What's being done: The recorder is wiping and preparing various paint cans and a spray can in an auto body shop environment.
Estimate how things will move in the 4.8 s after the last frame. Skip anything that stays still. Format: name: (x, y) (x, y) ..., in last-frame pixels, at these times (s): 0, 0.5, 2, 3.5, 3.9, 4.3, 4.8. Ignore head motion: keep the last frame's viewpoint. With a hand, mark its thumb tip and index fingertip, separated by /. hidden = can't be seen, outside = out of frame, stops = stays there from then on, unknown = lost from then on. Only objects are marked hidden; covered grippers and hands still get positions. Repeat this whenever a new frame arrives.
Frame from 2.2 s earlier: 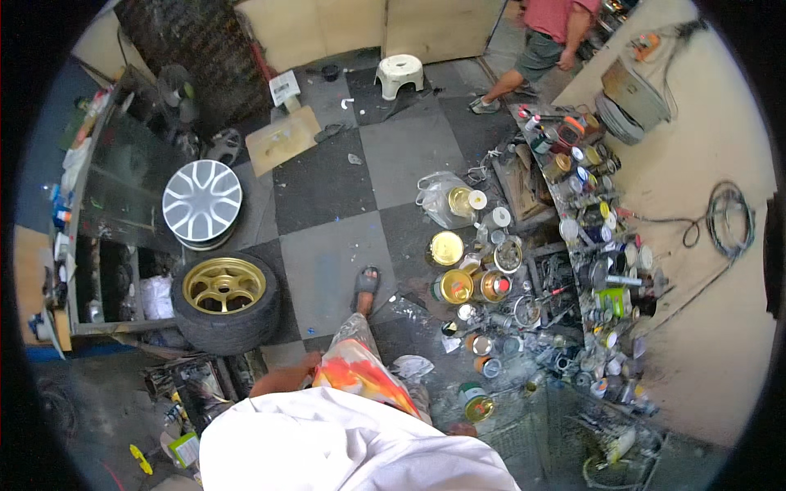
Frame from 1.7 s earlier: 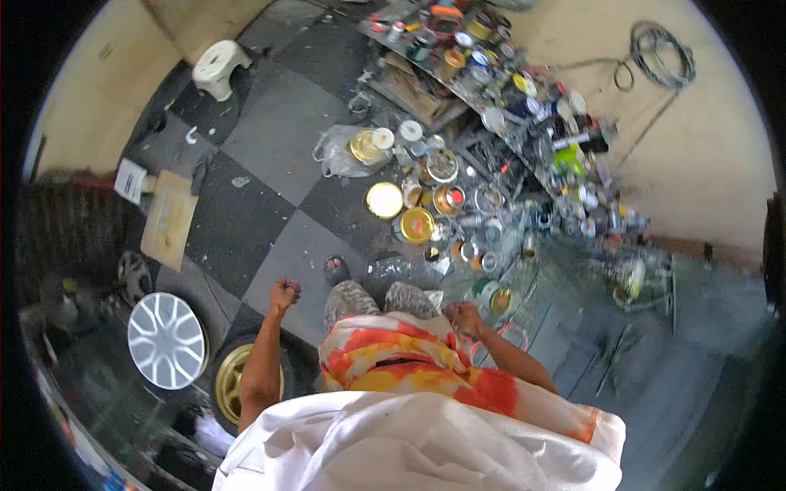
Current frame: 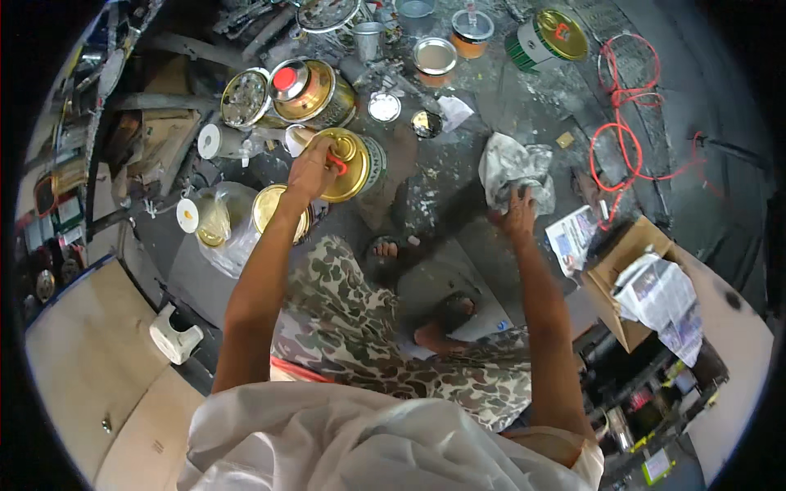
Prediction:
crumpled grey-white rag: (516, 172) (558, 272) stops
small orange can of grey paint: (472, 33) (472, 33) (475, 31) (464, 148) stops
thin metal stirring stick: (470, 15) (470, 15) (470, 15) (470, 135) (477, 137) (470, 142) (473, 132)
left hand: (334, 166)/(333, 144) (329, 174)/(325, 164) (351, 156)/(324, 148) (438, 262)/(425, 246) (436, 255)/(423, 242) (441, 255)/(426, 240) (431, 261)/(423, 236)
right hand: (495, 209)/(511, 184) (407, 157)/(404, 139) (481, 59)/(500, 24) (465, 127)/(473, 118) (480, 137)/(489, 135) (470, 136)/(480, 135) (473, 130)/(478, 127)

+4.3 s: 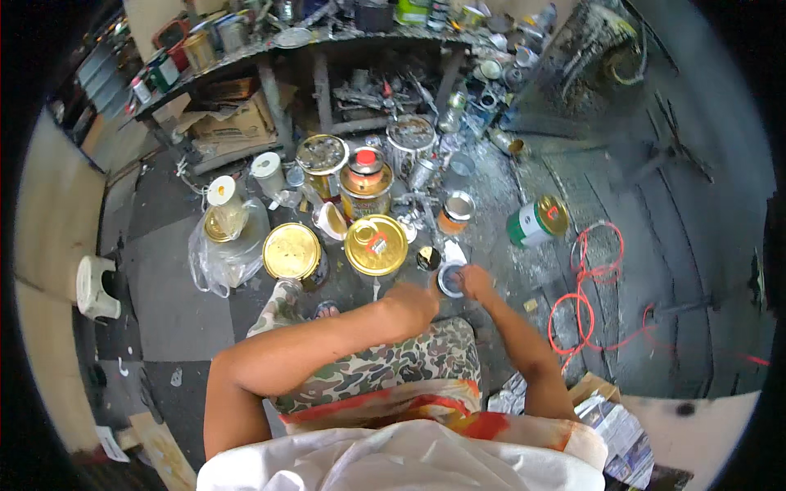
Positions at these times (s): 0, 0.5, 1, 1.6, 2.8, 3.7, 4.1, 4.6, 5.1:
thin metal stirring stick: (457, 277) (462, 268) (456, 271) (460, 272) (464, 275) (456, 279) (474, 270) stops
left hand: (423, 332)/(413, 318) (415, 331)/(413, 312) (414, 328)/(412, 309) (416, 330)/(414, 311) (419, 337)/(410, 320) (419, 331)/(415, 316) (429, 305)/(418, 290) (417, 307)/(413, 288) (415, 273)/(412, 262)
right hand: (456, 276)/(463, 279) (461, 271)/(465, 270) (455, 269)/(461, 271) (458, 265)/(464, 268) (461, 273)/(466, 278) (457, 277)/(464, 277) (478, 239)/(483, 234) (488, 271)/(492, 265) (627, 361)/(631, 359)

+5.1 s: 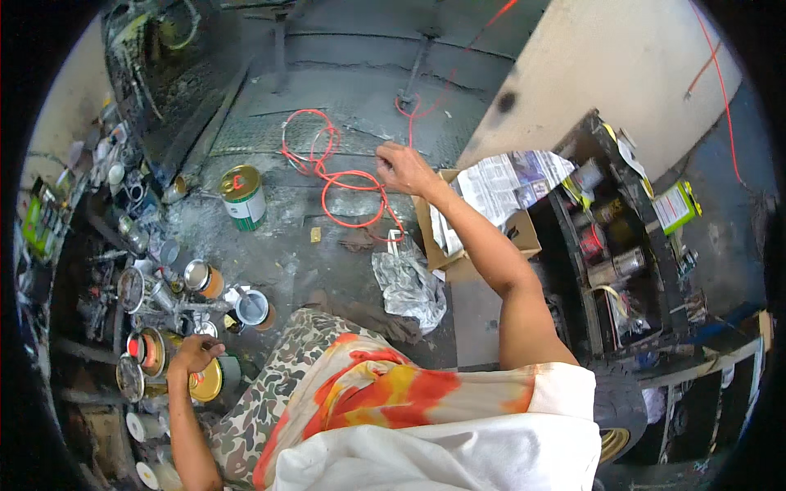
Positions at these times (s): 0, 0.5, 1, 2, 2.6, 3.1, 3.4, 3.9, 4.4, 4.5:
left hand: (223, 350)/(217, 346) (218, 348)/(212, 349) (213, 355)/(209, 355) (267, 375)/(258, 367) (215, 368)/(212, 368) (191, 380)/(197, 392) (197, 381)/(210, 393) (194, 387)/(207, 395) stops
right hand: (381, 167)/(383, 162) (393, 209)/(396, 203) (376, 206)/(379, 202) (330, 228)/(333, 225) (225, 271)/(224, 267) (180, 273)/(180, 272) (172, 291)/(170, 290) (200, 313)/(199, 311) (162, 285)/(160, 284) (148, 273)/(146, 272)

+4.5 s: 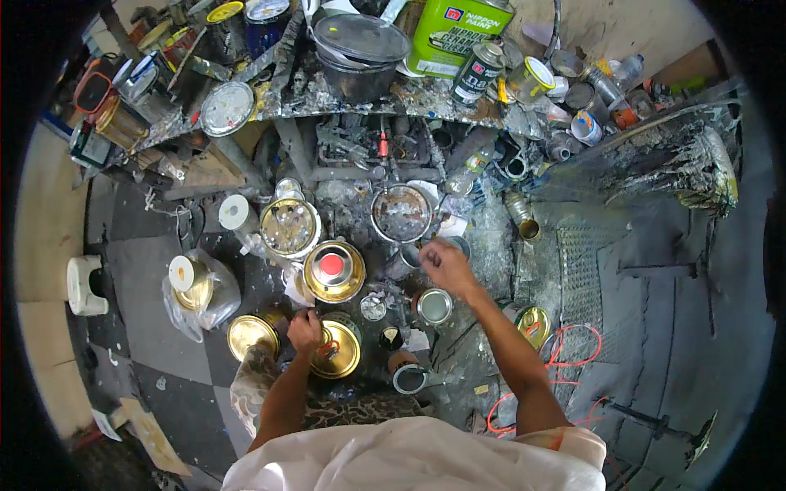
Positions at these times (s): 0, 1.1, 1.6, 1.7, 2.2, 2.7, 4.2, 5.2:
metal spray gun cup: hidden (302, 82) (335, 146) (382, 188) (304, 294) (275, 377) (300, 297) (292, 293)
metal spray gun: hidden hidden hidden hidden hidden (354, 133) (378, 428) (410, 412)
left hand: (311, 312)/(309, 312) (319, 311)/(316, 311) (319, 311)/(316, 310) (319, 311)/(318, 310) (307, 322)/(300, 311) (265, 398)/(263, 382) (309, 309)/(308, 308) (307, 305)/(311, 300)
right hand: (426, 261)/(427, 255) (302, 96)/(312, 72) (327, 152)/(330, 132) (366, 190)/(364, 165) (302, 293)/(299, 282) (350, 143)/(362, 123) (371, 431)/(394, 419) (411, 436)/(419, 403)

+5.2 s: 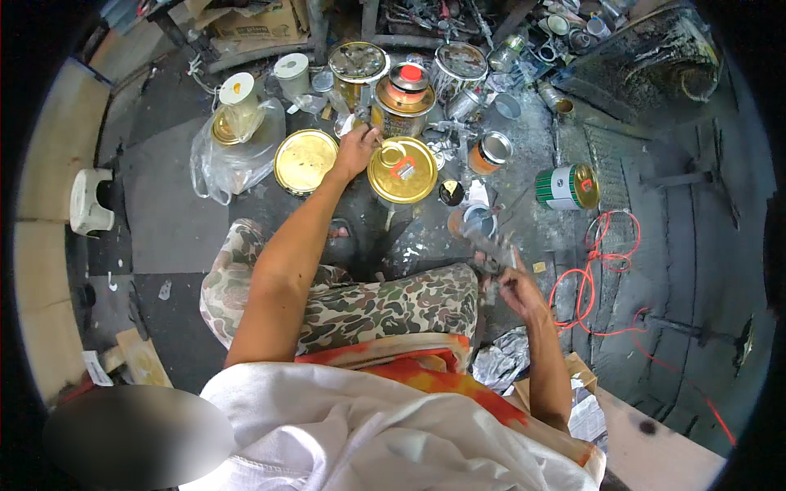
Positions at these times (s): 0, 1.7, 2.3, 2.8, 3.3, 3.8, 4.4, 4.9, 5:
metal spray gun cup: (362, 120) (373, 137) (367, 125) (375, 128) (377, 125) (365, 98) (434, 96) (399, 113) (392, 98)
metal spray gun: (494, 253) (393, 116) (488, 128) (445, 84) (428, 74) (498, 145) (518, 324) (507, 317) (520, 316)
left hand: (379, 131)/(380, 132) (384, 154)/(388, 138) (377, 133)/(377, 135) (385, 143)/(382, 138) (382, 146)/(386, 135) (385, 102)/(380, 105) (436, 132)/(432, 128) (407, 135)/(400, 133) (402, 124)/(396, 122)
right hand: (500, 280)/(499, 248) (423, 142)/(422, 96) (477, 157)/(498, 115) (448, 144)/(452, 79) (432, 133)/(427, 82) (483, 171)/(505, 127) (490, 317)/(511, 308) (479, 325)/(487, 324) (496, 316)/(504, 312)

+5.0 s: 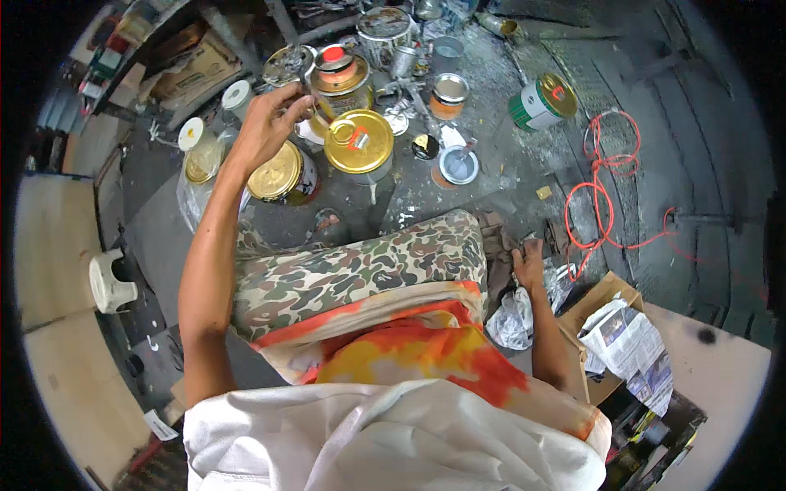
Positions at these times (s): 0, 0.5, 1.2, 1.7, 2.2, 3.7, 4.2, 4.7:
metal spray gun cup: (292, 83) (245, 95) (309, 117) (362, 135) (355, 134) (377, 139) (374, 141) (369, 123)
metal spray gun: (526, 242) (526, 242) (526, 242) (515, 250) (530, 218) (407, 105) (397, 123) (475, 129)
brown cloth: (496, 252) (439, 177) (329, 145) stops
left hand: (309, 101)/(308, 102) (264, 102)/(266, 104) (321, 127)/(322, 126) (370, 142)/(368, 144) (376, 146)/(371, 149) (386, 147)/(385, 147) (389, 147)/(388, 141) (381, 137)/(377, 136)
right hand: (510, 253)/(517, 246) (463, 166)/(470, 157) (417, 160)/(426, 154) (493, 265)/(521, 258) (512, 229)/(522, 217) (431, 142)/(437, 95) (433, 164)/(423, 125) (480, 164)/(488, 131)

